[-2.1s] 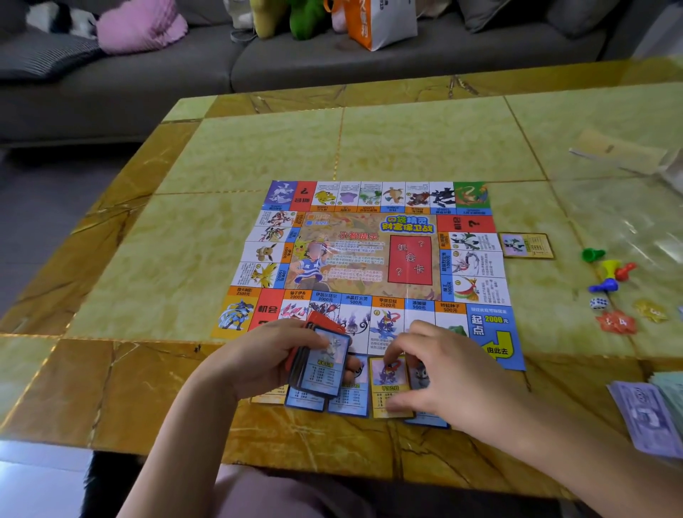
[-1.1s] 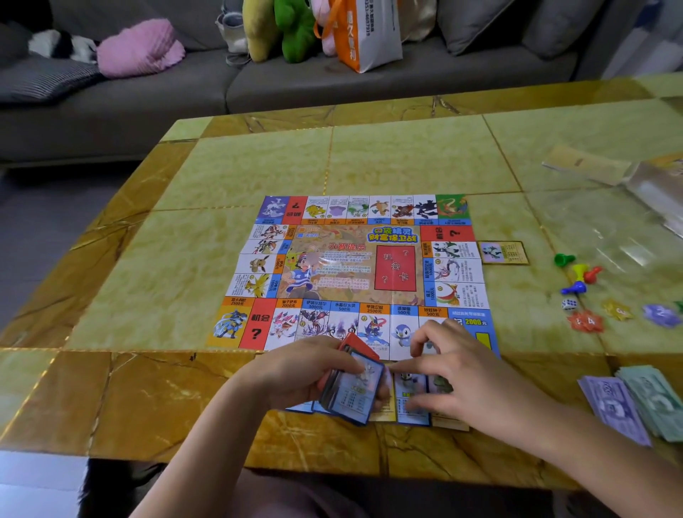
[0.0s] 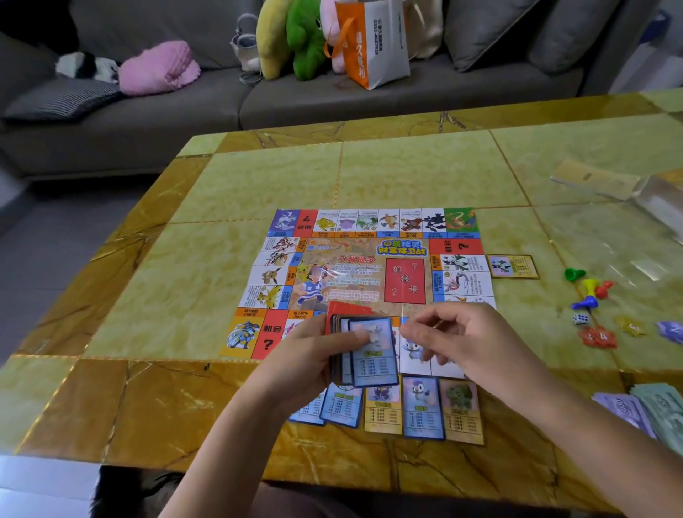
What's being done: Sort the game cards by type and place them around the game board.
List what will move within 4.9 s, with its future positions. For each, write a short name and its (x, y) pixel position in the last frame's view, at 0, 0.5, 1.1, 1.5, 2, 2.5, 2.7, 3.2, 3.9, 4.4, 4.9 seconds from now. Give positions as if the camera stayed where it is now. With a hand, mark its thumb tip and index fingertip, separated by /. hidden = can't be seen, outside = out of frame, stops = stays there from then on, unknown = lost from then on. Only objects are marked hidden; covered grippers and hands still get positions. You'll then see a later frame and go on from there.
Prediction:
stack of game cards: (357, 346) (345, 338) (254, 312) (256, 323) (279, 358) (279, 358) (286, 362) (292, 362) (211, 330) stops
blue card with white creature: (374, 351) (386, 333) (387, 298) (367, 328) (361, 400) (368, 407) (367, 403) (369, 405) (321, 302) (310, 308) (307, 315)
blue card with orange dragon: hidden (352, 339) (256, 313) (259, 323) (281, 361) (281, 361) (288, 364) (293, 365) (215, 330) stops
left hand: (374, 339)/(379, 329) (346, 305)/(374, 311) (251, 294)/(280, 287) (259, 306)/(276, 297) (290, 341)/(313, 341) (293, 343)/(313, 339) (296, 345)/(323, 342) (300, 345)/(326, 343) (178, 304)/(228, 302) (177, 308)/(222, 298) (174, 310)/(222, 301)
right hand: (401, 331)/(402, 335) (388, 311)/(392, 328) (400, 274)/(393, 283) (365, 299)/(366, 312) (334, 374)/(337, 386) (341, 388)/(342, 396) (340, 382)/(341, 392) (343, 388)/(345, 399) (337, 284)/(331, 291) (325, 286)/(316, 294) (320, 292)/(314, 299)

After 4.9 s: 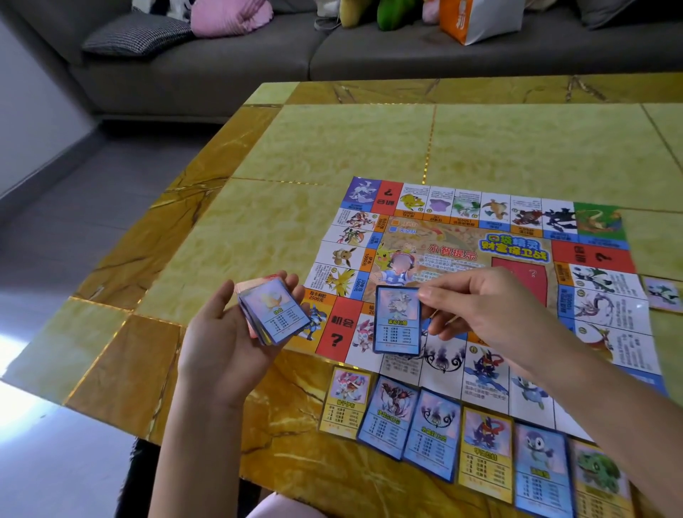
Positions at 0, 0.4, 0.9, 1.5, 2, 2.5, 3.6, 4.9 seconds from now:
stack of game cards: (272, 310) (258, 310) (326, 312) (530, 283) (488, 271) (477, 264) (468, 223) hidden
blue card with white creature: (397, 319) (437, 279) (521, 266) outside outside outside outside (599, 153)
blue card with orange dragon: (275, 311) (260, 313) (328, 314) (532, 284) (489, 270) (479, 264) (472, 226) hidden
left hand: (236, 283)/(289, 280) (246, 284)/(276, 257) (315, 284)/(346, 260) (559, 274)/(551, 272) (498, 248)/(500, 246) (488, 244)/(495, 244) (482, 211)/(486, 213) unknown
right hand: (416, 292)/(408, 300) (462, 260)/(452, 262) (551, 242)/(546, 249) outside outside outside outside (610, 168)/(612, 158)

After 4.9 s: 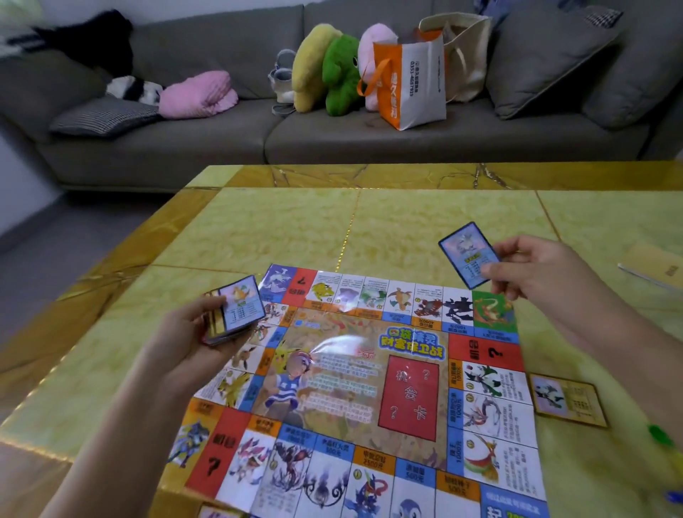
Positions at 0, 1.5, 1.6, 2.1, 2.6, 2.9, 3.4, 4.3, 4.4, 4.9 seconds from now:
stack of game cards: hidden hidden (279, 352) (348, 395) (357, 386) (362, 405) (341, 385) (308, 362) (307, 362) (313, 367)
blue card with white creature: (471, 255) (461, 263) (453, 269) (398, 331) (361, 342) (376, 360) (376, 373) (341, 345) (341, 345) (347, 349)
blue card with orange dragon: hidden hidden (289, 348) (362, 389) (372, 380) (389, 403) (442, 355) (409, 250) (408, 251) (408, 265)
yellow card with green creature: hidden hidden hidden hidden hidden hidden (352, 382) (319, 357) (318, 357) (323, 361)
right hand: (481, 270)/(482, 260) (472, 251)/(470, 257) (463, 259)/(461, 264) (414, 330)/(403, 329) (386, 341)/(376, 355) (393, 366)/(396, 379) (444, 319)/(442, 342) (402, 239)/(404, 232) (403, 241)/(406, 230) (411, 265)/(411, 249)

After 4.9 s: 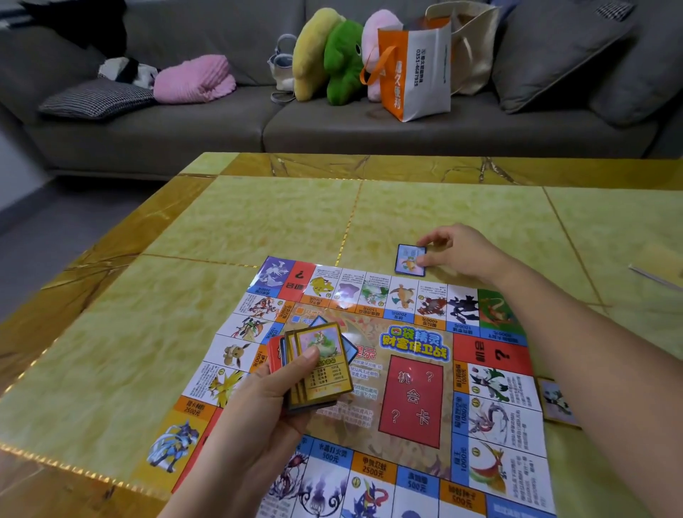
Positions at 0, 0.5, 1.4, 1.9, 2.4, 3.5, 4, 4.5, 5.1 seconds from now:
stack of game cards: (312, 367) (318, 369) (338, 378) (364, 403) (377, 408) (364, 428) (415, 449) (214, 397) (128, 417)
blue card with white creature: (348, 349) (354, 354) (376, 358) (372, 353) hidden (406, 363) (441, 387) hidden hidden
yellow card with green creature: (322, 362) (328, 364) (348, 371) (392, 399) (424, 400) (440, 445) (492, 481) outside (602, 385)
yellow card with purple blob: hidden hidden hidden hidden (386, 398) (382, 420) (437, 443) (227, 389) (145, 407)
left hand: (324, 357)/(330, 345) (330, 363)/(335, 347) (339, 363)/(350, 356) (380, 396)/(395, 384) (395, 410)/(408, 406) (407, 482)/(415, 413) (455, 481)/(451, 445) (240, 397)/(243, 395) (149, 416)/(162, 391)
right hand: (414, 261)/(415, 244) (411, 264)/(414, 248) (410, 271)/(409, 277) (384, 414)/(412, 427) (414, 410)/(434, 440) (480, 481)/(438, 515) outside/(468, 502) outside/(573, 472) (612, 389)/(601, 382)

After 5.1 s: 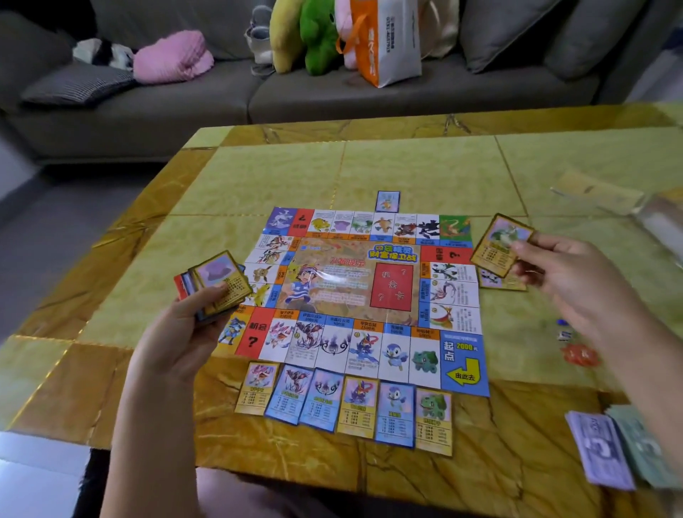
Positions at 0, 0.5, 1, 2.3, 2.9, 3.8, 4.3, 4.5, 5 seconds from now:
stack of game cards: (213, 286) (308, 293) (341, 284) (314, 259) stops
yellow card with green creature: (502, 246) (513, 240) (514, 235) (393, 200) (373, 173) (360, 183) (361, 194) stops
yellow card with purple blob: (222, 281) (316, 290) (348, 282) (323, 252) stops
left hand: (227, 283)/(229, 275) (318, 295)/(321, 291) (353, 287)/(353, 285) (329, 258)/(331, 258) (327, 257)/(329, 255) (334, 266)/(334, 265) stops
right hand: (508, 248)/(500, 243) (517, 235)/(515, 232) (520, 231)/(514, 231) (405, 202)/(403, 198) (380, 171)/(380, 165) (358, 181)/(359, 176) (357, 196)/(362, 186) stops

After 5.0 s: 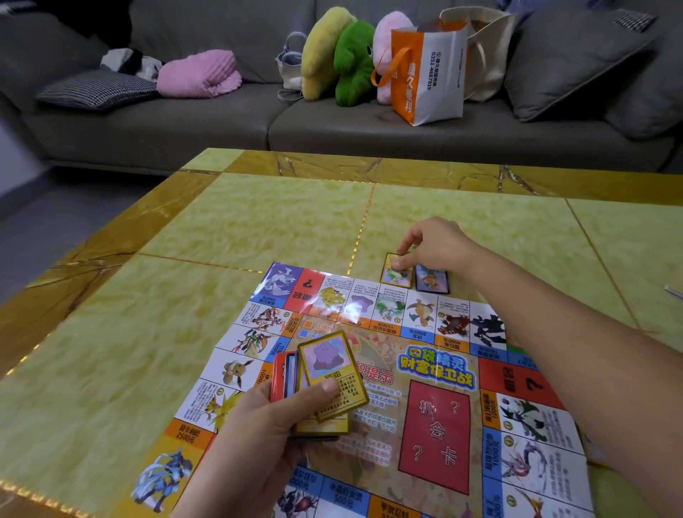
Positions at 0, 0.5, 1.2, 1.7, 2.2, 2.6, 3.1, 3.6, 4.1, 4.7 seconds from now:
stack of game cards: (318, 385) (318, 385) (321, 385) (341, 413) (335, 402) (311, 386) (306, 381) (306, 381) (306, 379) (271, 372)
blue card with white creature: hidden hidden hidden (363, 355) (349, 351) (322, 334) (316, 332) (316, 332) (315, 331) hidden
yellow card with purple blob: (332, 375) (333, 375) (338, 374) (380, 406) (424, 371) (406, 294) (366, 242) (366, 261) (369, 265) (357, 268)
yellow card with yellow creature: hidden hidden hidden hidden (347, 402) (322, 384) (316, 381) (317, 381) (317, 379) (311, 350)
left hand: (347, 407)/(348, 383) (348, 401)/(346, 381) (347, 397)/(349, 376) (376, 416)/(383, 399) (353, 400)/(357, 384) (324, 378)/(331, 364) (320, 379)/(334, 361) (323, 381)/(336, 361) (316, 372)/(329, 358) (278, 332)/(310, 341)
right hand: (387, 263)/(397, 253) (418, 272)/(421, 252) (419, 229)/(424, 238) (383, 396)/(397, 401) (442, 358)/(436, 374) (417, 304)/(417, 290) (360, 235)/(364, 228) (359, 255)/(362, 244) (361, 256)/(363, 245) (301, 358)/(326, 345)

